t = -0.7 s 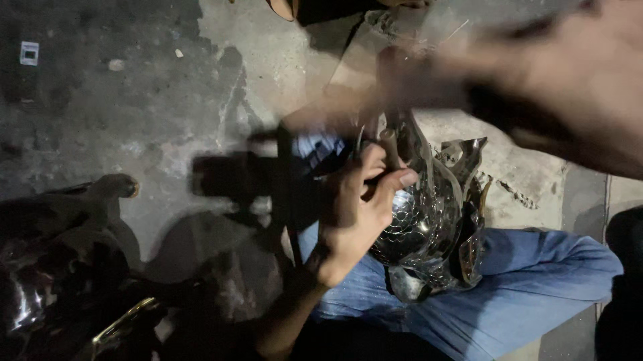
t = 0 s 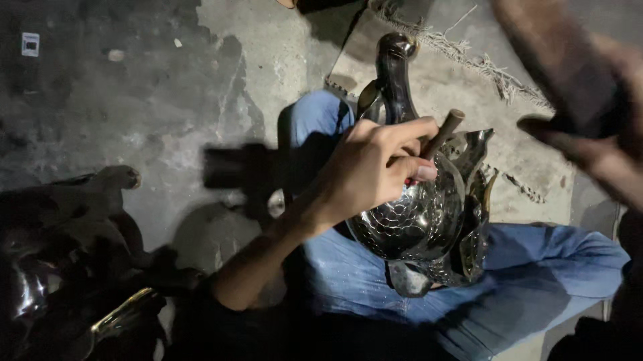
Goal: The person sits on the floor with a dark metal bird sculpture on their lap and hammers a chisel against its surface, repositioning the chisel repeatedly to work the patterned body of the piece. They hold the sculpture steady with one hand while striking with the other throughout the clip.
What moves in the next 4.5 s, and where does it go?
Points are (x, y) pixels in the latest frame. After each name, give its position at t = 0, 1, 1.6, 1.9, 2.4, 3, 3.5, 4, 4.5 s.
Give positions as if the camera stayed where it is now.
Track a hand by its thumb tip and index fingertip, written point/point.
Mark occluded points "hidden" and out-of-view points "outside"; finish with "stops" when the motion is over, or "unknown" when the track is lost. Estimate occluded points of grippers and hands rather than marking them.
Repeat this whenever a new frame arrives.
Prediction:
metal chisel: (438, 138) (469, 183) (454, 154) (442, 142) (419, 138) (386, 147) (369, 150) (385, 146) (403, 124)
flat wooden mallet: (563, 60) (579, 205) (606, 123) (506, 111) (497, 61) (448, 45) (460, 59) (405, 101) (562, 91)
left hand: (420, 165)/(432, 133) (439, 183)/(469, 195) (416, 161)/(454, 134) (408, 160)/(429, 129) (406, 157)/(416, 146) (390, 164)/(389, 170) (392, 166)/(382, 163) (385, 167)/(394, 164) (412, 157)/(411, 146)
right hand: (530, 147)/(532, 78) (541, 220)/(550, 228) (538, 178)/(543, 148) (540, 158)/(523, 88) (523, 118)/(499, 36) (498, 137)/(437, 68) (473, 110)/(471, 40) (456, 100)/(451, 48) (503, 147)/(530, 120)

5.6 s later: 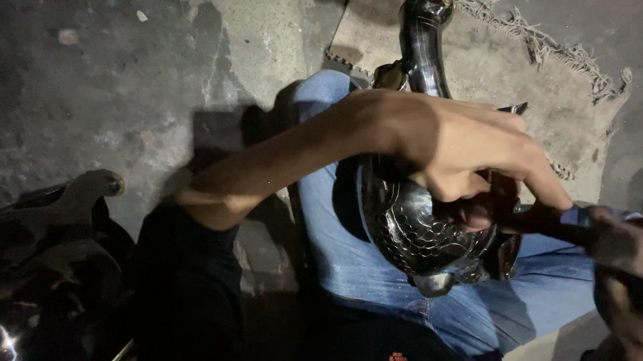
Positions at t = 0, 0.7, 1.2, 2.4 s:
metal chisel: (524, 223) (517, 187) (498, 153) (427, 135)
flat wooden mallet: (615, 241) (609, 177) outside (444, 59)
left hand: (481, 209)/(578, 220) (480, 190)/(498, 184) (452, 165)/(490, 143) (432, 164)/(428, 154)
right hand: (598, 246)/(610, 234) (593, 207)/(599, 186) (578, 165)/(634, 111) (556, 71)/(480, 20)

